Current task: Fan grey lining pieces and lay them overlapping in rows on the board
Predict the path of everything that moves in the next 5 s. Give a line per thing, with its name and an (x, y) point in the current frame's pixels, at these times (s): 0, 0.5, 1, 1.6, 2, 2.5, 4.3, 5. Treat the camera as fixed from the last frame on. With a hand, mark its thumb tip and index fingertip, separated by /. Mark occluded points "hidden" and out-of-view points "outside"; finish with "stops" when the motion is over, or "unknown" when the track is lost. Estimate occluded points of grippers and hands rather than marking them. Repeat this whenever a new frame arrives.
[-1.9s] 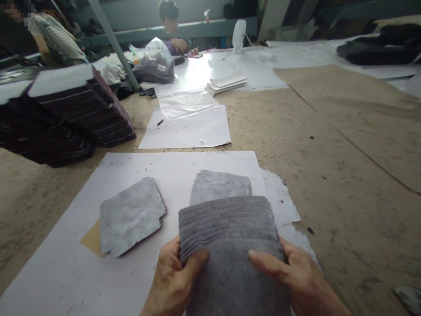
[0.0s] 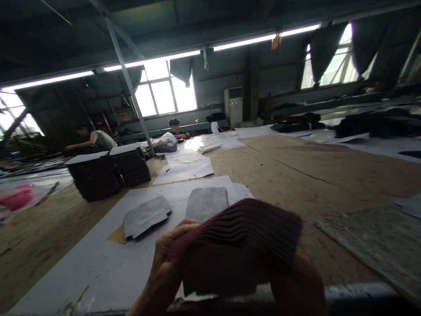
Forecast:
fanned stack of grey lining pieces: (234, 248) (221, 233) (214, 248) (211, 265) (215, 266) (211, 241) (209, 245) (205, 228)
left hand: (204, 239)/(205, 230) (201, 223)/(199, 217) (198, 239)/(197, 231) (215, 296)/(208, 247) (201, 265)/(198, 240) (196, 213)/(193, 206) (198, 224)/(196, 213) (193, 212)/(193, 205)
right hand: (250, 248)/(250, 251) (242, 224)/(235, 219) (235, 240)/(229, 225) (220, 274)/(218, 237) (228, 244)/(226, 225) (218, 201)/(225, 199) (215, 211)/(220, 209) (215, 205)/(216, 205)

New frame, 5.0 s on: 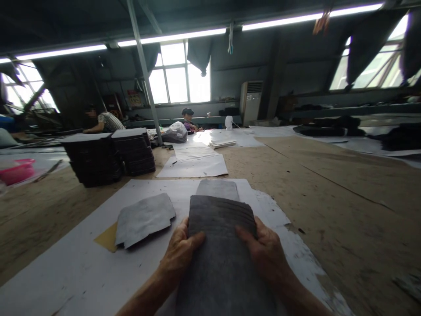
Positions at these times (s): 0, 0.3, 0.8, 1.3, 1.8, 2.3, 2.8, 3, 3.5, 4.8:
fanned stack of grey lining pieces: (222, 256) (223, 256) (225, 255) (230, 262) (226, 256) (221, 257) (218, 252) (221, 270) (223, 294) (221, 300)
left hand: (207, 231)/(205, 217) (206, 223)/(206, 213) (206, 229)/(208, 223) (211, 237)/(213, 227) (209, 232)/(212, 223) (212, 236)/(213, 234) (209, 232)/(206, 221) (204, 255)/(197, 235) outside/(220, 275) (199, 284)/(205, 259)
right hand: (240, 225)/(238, 223) (237, 218)/(237, 214) (240, 225)/(239, 218) (243, 232)/(239, 222) (239, 234)/(237, 227) (246, 238)/(236, 230) (238, 242)/(229, 230) (239, 268)/(239, 247) outside/(234, 283) (249, 288)/(238, 262)

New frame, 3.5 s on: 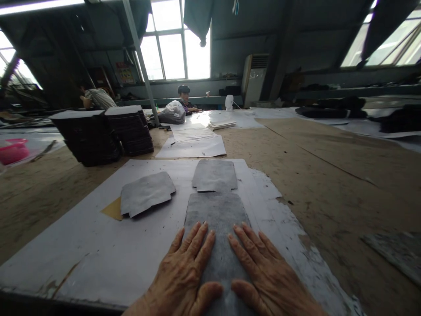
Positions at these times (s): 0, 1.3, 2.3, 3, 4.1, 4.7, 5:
fanned stack of grey lining pieces: (219, 250) (217, 254) (219, 229) (219, 229) (219, 240) (221, 239) (223, 236)
small stack of notched grey lining pieces: (214, 176) (214, 176) (214, 176) (214, 168) stops
left hand: (218, 288)/(217, 235) (198, 242)/(204, 224) (196, 228)/(200, 226) (212, 183)/(215, 177) (201, 221)/(202, 216) (202, 213)/(205, 205) (204, 212)/(206, 205)
right hand: (234, 284)/(229, 241) (241, 245)/(233, 226) (247, 204)/(243, 201) (221, 182)/(218, 175) (239, 202)/(245, 202) (243, 224)/(241, 215) (243, 213)/(243, 204)

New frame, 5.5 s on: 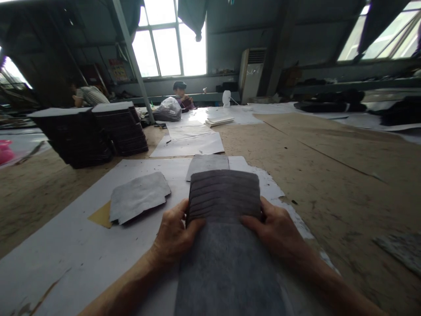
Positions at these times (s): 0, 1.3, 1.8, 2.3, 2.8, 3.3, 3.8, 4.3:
fanned stack of grey lining pieces: (225, 244) (219, 244) (220, 245) (222, 244) (220, 256) (222, 247) (218, 242) (221, 240)
left hand: (201, 217)/(201, 215) (200, 215)/(192, 196) (206, 235)/(212, 224) (205, 235)/(212, 225) (202, 227)/(193, 195) (201, 219)/(202, 216) (196, 221)/(199, 208) (196, 221)/(198, 209)
right hand: (245, 214)/(246, 208) (239, 219)/(242, 212) (241, 226)/(236, 230) (241, 220)/(240, 204) (244, 221)/(248, 224) (246, 225)/(239, 216) (240, 222)/(234, 219) (247, 217)/(240, 214)

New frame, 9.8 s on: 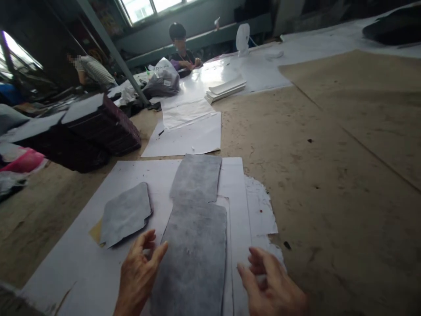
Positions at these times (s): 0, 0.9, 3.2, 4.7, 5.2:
fanned stack of grey lining pieces: (192, 259) (200, 258) outside outside hidden
left hand: (166, 240)/(156, 232) (172, 241)/(176, 244) outside unknown
right hand: (240, 252)/(244, 241) (224, 237)/(227, 244) unknown

